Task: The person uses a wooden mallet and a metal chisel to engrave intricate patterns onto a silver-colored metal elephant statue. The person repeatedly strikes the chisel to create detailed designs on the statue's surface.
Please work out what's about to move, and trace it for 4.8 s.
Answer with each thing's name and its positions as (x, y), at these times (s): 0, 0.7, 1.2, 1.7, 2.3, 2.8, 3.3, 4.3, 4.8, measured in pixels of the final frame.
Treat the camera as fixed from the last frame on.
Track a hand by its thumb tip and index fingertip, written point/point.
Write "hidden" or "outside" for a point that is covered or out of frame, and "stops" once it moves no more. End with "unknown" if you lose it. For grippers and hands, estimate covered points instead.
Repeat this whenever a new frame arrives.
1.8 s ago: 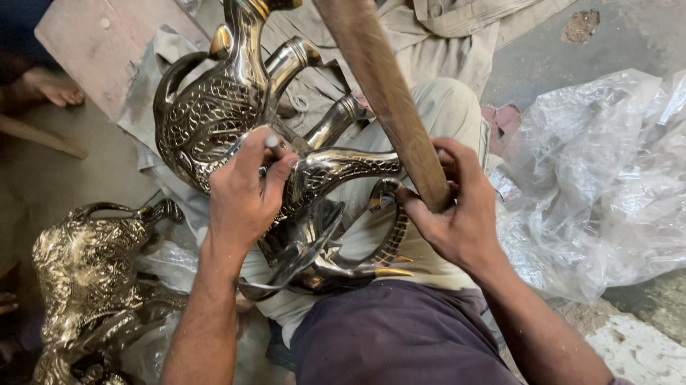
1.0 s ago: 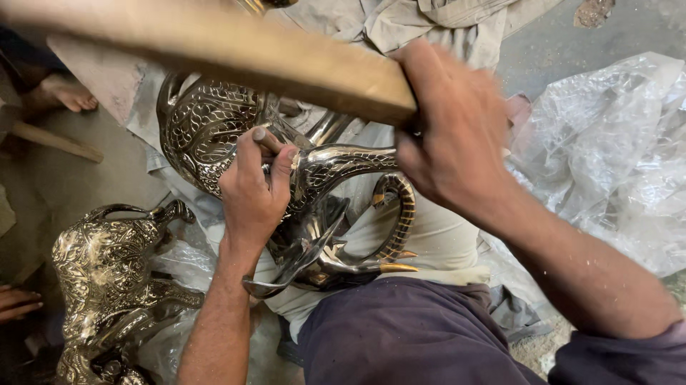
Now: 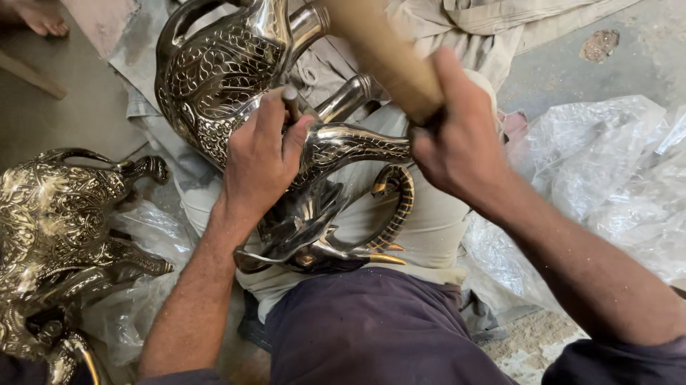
wooden mallet stick: (386, 59) (380, 62) (423, 70) (380, 84) (361, 86) (437, 116) (329, 111) (347, 116) (397, 104)
metal chisel: (297, 104) (295, 107) (296, 110) (300, 105) (273, 116) (297, 126) (295, 136) (296, 133) (272, 155)
left hand: (310, 120)/(292, 94) (310, 124)/(294, 99) (313, 124)/(297, 100) (314, 124)/(299, 98) (289, 115)/(278, 97) (314, 138)/(298, 118) (313, 140)/(302, 117) (308, 142)/(300, 116) (296, 152)/(282, 144)
right hand: (426, 116)/(429, 76) (435, 111)/(433, 74) (418, 117)/(434, 68) (432, 131)/(429, 97) (450, 137)/(450, 110) (408, 166)/(455, 134) (425, 160)/(444, 144) (415, 190)/(438, 155) (413, 178)/(449, 145)

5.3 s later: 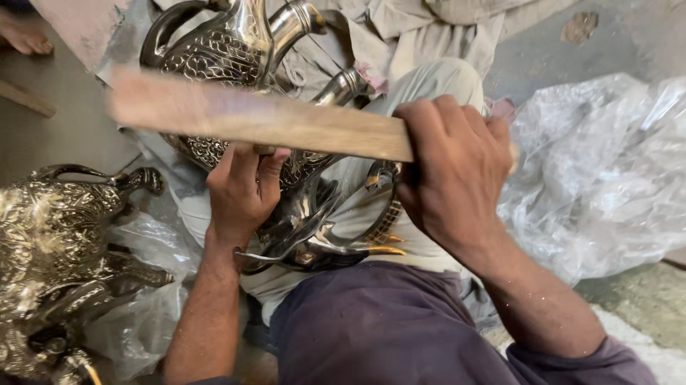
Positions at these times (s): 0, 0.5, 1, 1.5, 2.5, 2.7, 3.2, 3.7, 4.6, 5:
wooden mallet stick: (311, 128) (299, 122) (292, 114) (301, 105) (289, 148) (278, 136) (289, 121) (221, 171) (217, 202) (278, 197)
metal chisel: (265, 151) (270, 151) (271, 152) (271, 152) (276, 165) (276, 167) (234, 183) (264, 198) hidden hidden
silver engraved elephant statue: (268, 144) (268, 144) (268, 144) (268, 144) (268, 144) (268, 144) (249, 156) (253, 165) (259, 161) (263, 158)
left hand: (285, 148)/(269, 136) (284, 149)/(276, 142) (287, 154)/(274, 143) (283, 156)/(272, 139) (287, 163)/(278, 148) (291, 164)/(279, 154) (258, 174)/(242, 166) (290, 183)/(259, 183) (288, 187)/(271, 179) (295, 190)/(283, 183)
right hand: (406, 161)/(408, 124) (396, 158)/(387, 122) (391, 159)/(382, 113) (385, 164)/(388, 128) (396, 151)/(377, 112) (389, 141)/(371, 98) (390, 147)/(379, 109) (353, 162)/(324, 127) (322, 180)/(290, 157) (325, 175)/(315, 171)

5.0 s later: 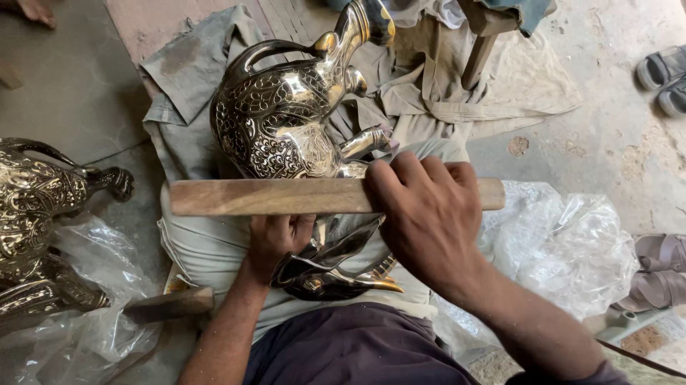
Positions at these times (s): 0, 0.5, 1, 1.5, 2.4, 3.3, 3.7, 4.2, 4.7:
wooden mallet stick: (338, 196) (322, 139) (417, 120) (355, 188) (476, 173) (457, 196) (448, 204) (454, 202) (512, 210)
metal chisel: hidden (298, 199) (267, 195) (296, 197) (344, 200) (263, 203) (160, 261) (172, 259) (175, 260)
left hand: (312, 205)/(302, 196) (319, 195)/(307, 192) (290, 196)/(278, 187) (315, 206)/(311, 193) (329, 204)/(343, 184) (284, 203)/(277, 191) (174, 247)/(156, 251) (187, 255)/(169, 249) (193, 256)/(175, 248)
right hand: (385, 186)/(384, 179) (364, 200)/(371, 171) (379, 206)/(396, 188) (421, 189)/(416, 179) (440, 219)/(458, 196) (427, 220)/(447, 205) (425, 211)/(440, 201) (426, 211)/(439, 205) (481, 214)/(498, 219)

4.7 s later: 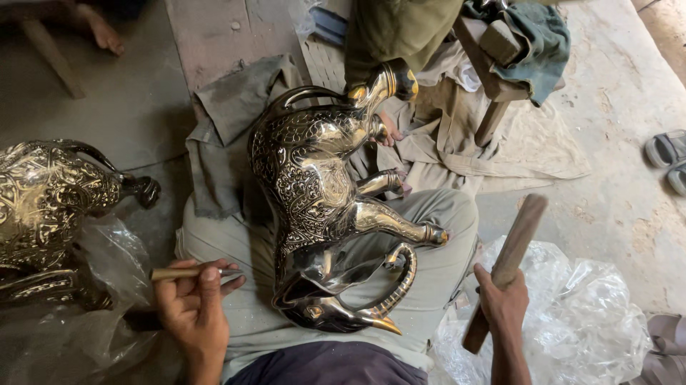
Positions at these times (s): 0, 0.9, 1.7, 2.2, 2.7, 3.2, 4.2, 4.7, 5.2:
wooden mallet stick: (506, 267) (467, 240) (394, 198) (404, 221) (423, 225) (397, 202) (373, 218) (410, 219) (422, 228)
metal chisel: (193, 274) (300, 228) (308, 220) (303, 225) (298, 229) (293, 234) hidden hidden hidden
silver engraved elephant statue: (319, 198) (319, 198) (319, 198) (319, 198) (319, 198) (319, 198) (319, 198) (319, 198) (306, 197)
left hand: (210, 272)/(195, 263) (316, 239)/(308, 223) (321, 233)/(309, 221) (322, 234)/(312, 217) (320, 233)/(313, 218) (312, 239)/(299, 228) (312, 241)/(302, 226) (312, 240)/(304, 227) (301, 237)/(290, 223)
right hand: (477, 269)/(493, 276) (443, 274)/(463, 256) (427, 217)/(412, 184) (429, 218)/(419, 200) (434, 220)/(418, 202) (439, 210)/(432, 183) (409, 224)/(399, 201) (404, 219)/(395, 200) (431, 232)/(429, 200)

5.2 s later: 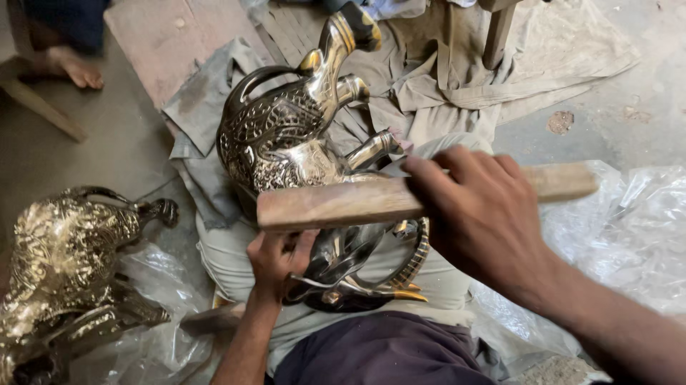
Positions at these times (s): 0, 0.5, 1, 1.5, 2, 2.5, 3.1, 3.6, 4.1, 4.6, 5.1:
wooden mallet stick: (418, 196) (489, 198) (433, 101) (393, 132) (413, 96) (425, 70) (332, 93) (336, 112) (307, 77) (339, 114) (298, 79)
metal chisel: hidden (300, 164) (342, 146) (347, 141) (349, 138) (294, 148) (308, 153) (306, 152) (301, 146) stops
silver engraved elephant statue: (300, 187) (322, 185) stops
left hand: (309, 227)/(295, 216) (320, 173)/(303, 148) (353, 156)/(341, 130) (353, 157)/(346, 131) (352, 154)/(344, 135) (318, 152)/(299, 152) (324, 153)/(311, 149) (319, 149)/(306, 143) (320, 149)/(307, 143) (319, 150)/(308, 149) (322, 150)/(309, 143)
right hand: (430, 197)/(417, 162) (474, 233)/(488, 214) (443, 188)/(458, 158) (448, 178)/(450, 148) (454, 177)/(460, 151) (425, 148)/(451, 112) (409, 134)/(405, 90) (399, 112)/(397, 94) (409, 125)/(399, 92) (402, 124)/(395, 93) (401, 116)/(396, 90)

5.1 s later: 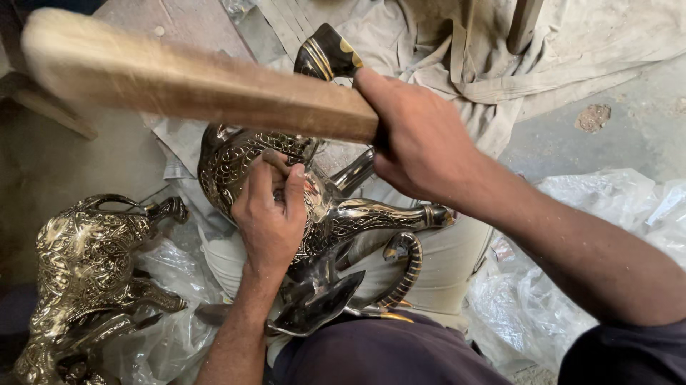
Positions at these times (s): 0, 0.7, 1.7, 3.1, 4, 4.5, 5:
wooden mallet stick: (257, 98) (299, 117) (322, 96) (315, 69) (337, 146) (343, 149) (332, 129)
metal chisel: (279, 164) (282, 160) (297, 171) (295, 172) (303, 182) (308, 183) (306, 174)
left hand: (300, 167)/(285, 159) (301, 167)/(287, 160) (315, 177)/(301, 167) (313, 179)/(299, 166) (316, 178)/(305, 169) stops
right hand: (386, 127)/(376, 100) (397, 143)/(389, 108) (414, 157)/(421, 121) (394, 148)/(387, 113) (400, 146)/(383, 116) (403, 151)/(391, 113) (394, 158)/(394, 119)

